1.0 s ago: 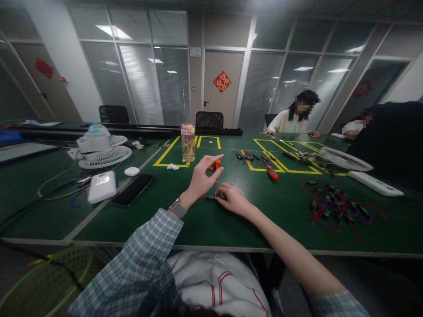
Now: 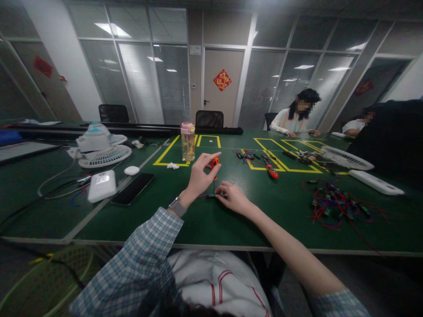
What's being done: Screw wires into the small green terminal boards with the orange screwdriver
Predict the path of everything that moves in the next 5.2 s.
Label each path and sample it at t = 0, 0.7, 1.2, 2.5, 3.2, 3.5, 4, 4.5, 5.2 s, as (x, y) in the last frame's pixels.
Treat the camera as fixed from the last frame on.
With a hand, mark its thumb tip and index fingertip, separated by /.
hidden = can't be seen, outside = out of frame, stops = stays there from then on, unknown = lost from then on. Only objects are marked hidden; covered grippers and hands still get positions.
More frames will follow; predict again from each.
orange screwdriver: (215, 170) (213, 167) (206, 164) (217, 174) (215, 175) (211, 180) (205, 181) (199, 178) (199, 178)
left hand: (218, 165)/(221, 154) (215, 163)/(216, 150) (209, 159)/(209, 147) (221, 173)/(227, 163) (220, 173)/(224, 165) (214, 179)/(218, 171) (206, 180)/(211, 171) (201, 179)/(203, 166) (201, 178)/(203, 166)

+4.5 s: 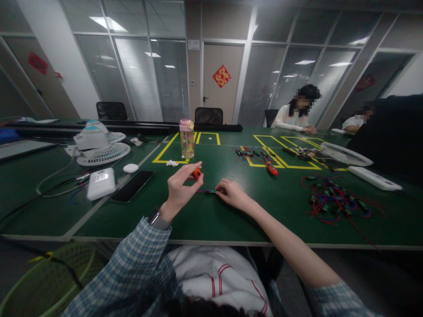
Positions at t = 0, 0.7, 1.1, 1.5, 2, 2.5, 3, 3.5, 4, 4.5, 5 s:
small green terminal board with wires: (211, 192) (211, 191) (211, 192) (210, 192) (211, 193) (211, 190) (215, 183) (231, 155) (234, 153) hidden hidden
right hand: (218, 193)/(216, 193) (217, 192)/(216, 193) (217, 193)/(215, 193) (215, 194)/(214, 193) (215, 194)/(214, 194) (216, 194)/(213, 194) (219, 187)/(216, 186) (235, 156)/(232, 158) (233, 158)/(234, 158) (231, 158)/(236, 155) (233, 157)/(238, 153)

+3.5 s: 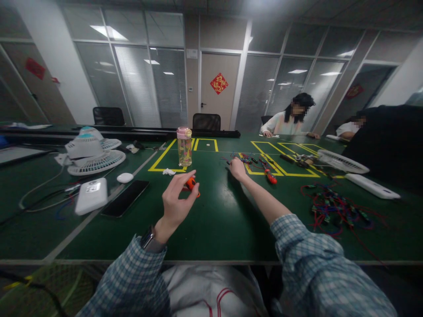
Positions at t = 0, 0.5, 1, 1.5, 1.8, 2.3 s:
right hand: (233, 164)/(231, 166) (231, 165)/(233, 166) (230, 166)/(235, 162) (232, 165)/(237, 161) (247, 158)/(247, 157) (299, 174)/(302, 177)

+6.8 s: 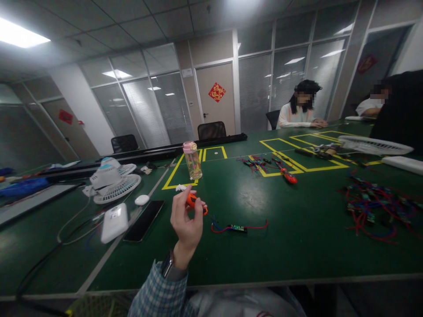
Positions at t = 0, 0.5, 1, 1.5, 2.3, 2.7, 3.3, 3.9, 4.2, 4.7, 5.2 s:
orange screwdriver: (196, 204) (197, 203) (199, 198) (212, 178) (221, 191) stops
small green terminal board with wires: (237, 228) (237, 228) (237, 228) (234, 225) (230, 219) stops
left hand: (197, 200)/(191, 187) (198, 200)/(192, 187) (203, 197)/(194, 184) (214, 175)/(210, 164) (225, 186)/(220, 178) (223, 185)/(223, 177) (229, 183)/(225, 178) (222, 181)/(228, 177) (223, 182)/(228, 177) (230, 184)/(228, 179) (222, 181)/(223, 173)

